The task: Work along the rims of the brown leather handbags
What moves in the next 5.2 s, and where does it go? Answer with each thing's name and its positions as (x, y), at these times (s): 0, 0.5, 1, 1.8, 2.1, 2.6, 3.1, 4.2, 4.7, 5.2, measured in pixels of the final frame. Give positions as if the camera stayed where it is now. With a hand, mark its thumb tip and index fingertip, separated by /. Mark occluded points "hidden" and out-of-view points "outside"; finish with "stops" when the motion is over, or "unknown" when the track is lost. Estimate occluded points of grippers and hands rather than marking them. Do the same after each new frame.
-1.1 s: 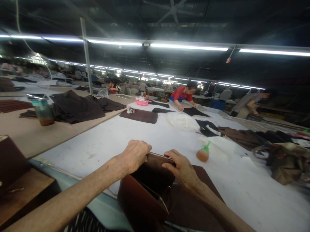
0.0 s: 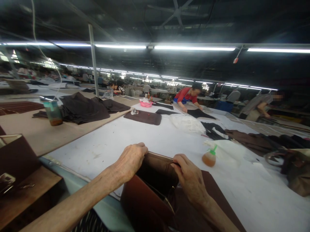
left hand: (140, 156)/(142, 160) (139, 156)/(143, 159) (141, 156)/(146, 157) (138, 160)/(143, 156) (139, 159)/(146, 157) (142, 157)/(151, 158) (142, 158)/(150, 159) (142, 157)/(148, 159) (144, 154)/(145, 160) (143, 156)/(145, 160)
right hand: (175, 164)/(173, 164) (175, 164)/(173, 163) (178, 164)/(175, 162) (174, 161)/(170, 161) (174, 161)/(172, 160) (174, 160)/(171, 160) (169, 161)/(166, 162) (164, 161)/(159, 163) (162, 163)/(158, 168) (163, 164)/(159, 168)

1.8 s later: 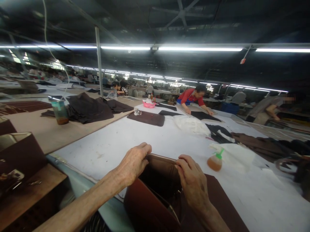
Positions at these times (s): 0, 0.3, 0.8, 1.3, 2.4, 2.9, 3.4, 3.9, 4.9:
brown leather handbag: (155, 195) (156, 194) (156, 195) (156, 196) (155, 199) (156, 201) (154, 200) (154, 196) (155, 197)
left hand: (143, 161)/(148, 158) (145, 161)/(151, 159) (147, 159)/(156, 160) (148, 160)/(155, 161) (147, 159)/(153, 161) (149, 156)/(150, 162) (148, 158)/(150, 162) (149, 157)/(149, 163) (148, 158)/(151, 164)
right hand: (180, 165)/(176, 164) (180, 164)/(178, 163) (180, 163)/(176, 163) (175, 164)/(172, 166) (169, 164)/(164, 166) (168, 166)/(164, 171) (169, 167)/(165, 171) (168, 161)/(166, 164) (167, 161)/(165, 162)

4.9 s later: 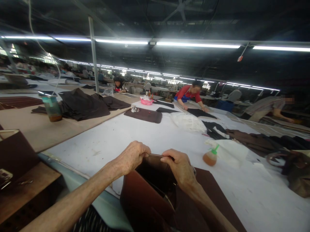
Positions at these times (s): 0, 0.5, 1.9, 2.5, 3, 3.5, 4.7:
brown leather handbag: (151, 193) (150, 190) (143, 199) (153, 197) (155, 208) (156, 194) (151, 190)
left hand: (144, 155)/(147, 161) (145, 153)/(146, 159) (131, 165)/(135, 153) (130, 171)/(128, 151) (121, 175)/(135, 168) unknown
right hand: (163, 157)/(161, 159) (169, 157)/(167, 159) (137, 161)/(131, 160) (160, 154)/(167, 156) (170, 169)/(178, 171) (167, 167)/(176, 169) (150, 149)/(158, 154)

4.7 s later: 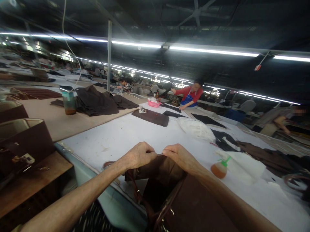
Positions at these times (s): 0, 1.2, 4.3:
brown leather handbag: (166, 195) (170, 195) (147, 192)
left hand: (155, 155)/(151, 163) (158, 155)/(157, 162) (132, 158)/(136, 160)
right hand: (165, 153)/(173, 159) (175, 158)/(181, 166) (143, 159)/(151, 166)

